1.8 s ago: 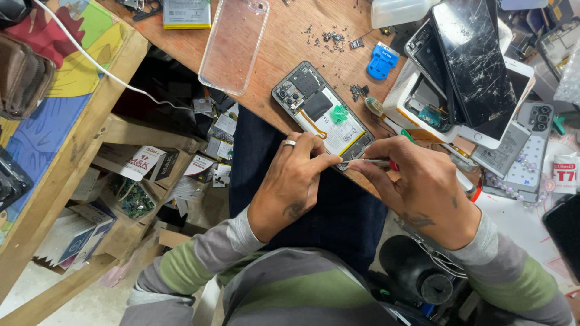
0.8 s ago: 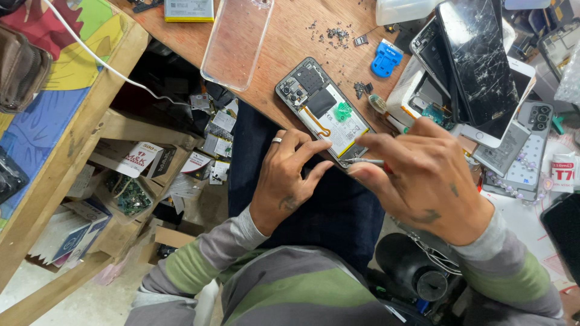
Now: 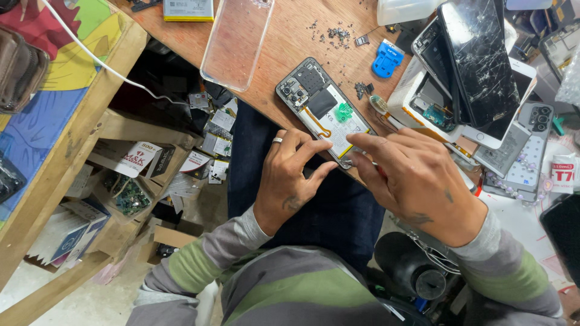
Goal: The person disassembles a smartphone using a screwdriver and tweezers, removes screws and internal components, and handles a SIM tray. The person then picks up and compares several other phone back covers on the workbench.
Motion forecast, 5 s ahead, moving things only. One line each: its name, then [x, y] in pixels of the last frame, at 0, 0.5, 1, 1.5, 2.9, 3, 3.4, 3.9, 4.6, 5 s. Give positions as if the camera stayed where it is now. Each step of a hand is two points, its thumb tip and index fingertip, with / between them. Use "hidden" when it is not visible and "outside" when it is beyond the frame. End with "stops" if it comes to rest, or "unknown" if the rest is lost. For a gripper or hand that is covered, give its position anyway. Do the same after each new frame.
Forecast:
silver and red screwdriver: [372, 162] [369, 164] [398, 114] [349, 18] [347, 29] [347, 29] [347, 29] [347, 29] [347, 29] hidden
opened smartphone with exposed battery: [326, 111] [326, 110] [327, 121] [327, 121] [324, 115] [326, 115] [324, 121] [293, 172] stops
left hand: [333, 165]/[328, 143] [332, 165]/[327, 142] [325, 166]/[317, 150] [326, 175]/[325, 175] [311, 171]/[317, 161] [311, 172]/[316, 161] [307, 174]/[312, 166] [254, 291]/[237, 289] outside outside
right hand: [352, 163]/[353, 138] [349, 171]/[357, 143] [380, 116]/[385, 105] [366, 27]/[365, 32] [333, 162]/[356, 91] [334, 160]/[358, 94] [331, 162]/[358, 102] [257, 210]/[262, 169] [157, 270]/[135, 240] [117, 312]/[64, 324]

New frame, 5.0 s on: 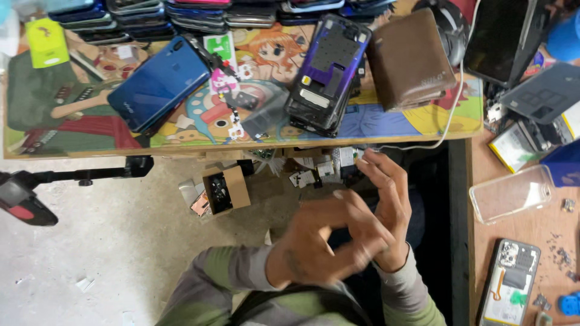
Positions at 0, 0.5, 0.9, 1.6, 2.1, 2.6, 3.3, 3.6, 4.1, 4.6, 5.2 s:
dark blue phone back covers: [159, 83] [159, 83] [180, 90] [157, 83] [154, 77] [171, 90] [140, 96] stops
left hand: [374, 242]/[378, 236] [271, 158]/[269, 150] [204, 115]/[166, 57] [184, 106]/[149, 56] [180, 98]/[150, 55] [202, 119]/[163, 63] [261, 112]/[250, 94] [282, 127]/[280, 120] [306, 127]/[295, 105] [328, 122]/[302, 82] outside
right hand: [338, 200]/[350, 180] [311, 190]/[323, 161] [310, 187]/[323, 158] [314, 185]/[325, 158] [314, 186]/[323, 157] [314, 188]/[322, 160] [313, 191]/[321, 163] [315, 187]/[325, 160] [335, 167]/[351, 139] stops

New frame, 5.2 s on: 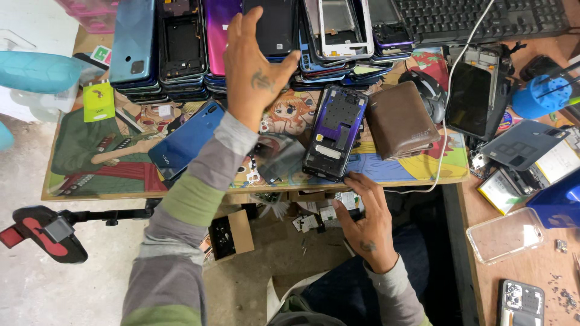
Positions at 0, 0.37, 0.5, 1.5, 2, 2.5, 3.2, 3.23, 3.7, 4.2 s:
black phone housing with blue rim: [273, 25] [253, 20] [253, 21] [270, 28] [257, 30] [237, 45] stops
light blue phone back cover: [132, 39] [132, 39] [132, 39] [132, 39] [132, 39] [131, 44] [121, 43] [121, 43] [129, 50] [118, 60]
left hand: [296, 52]/[254, 5] [258, 31]/[236, 7] [257, 31]/[238, 6] [297, 54]/[257, 1] [298, 50]/outside [146, 62]/[112, 37] [135, 55]/[120, 49] [134, 55]/[120, 49] [153, 60]/[124, 40] [245, 94]/[232, 48]

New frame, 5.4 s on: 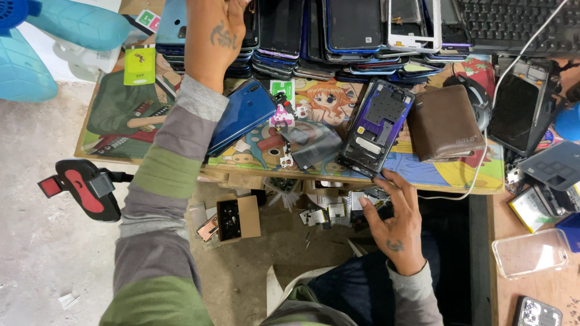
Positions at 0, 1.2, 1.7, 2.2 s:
pink and purple phone back cover: [246, 5] [256, 17] hidden hidden
left hand: [252, 1]/[247, 1] [275, 11]/outside unknown

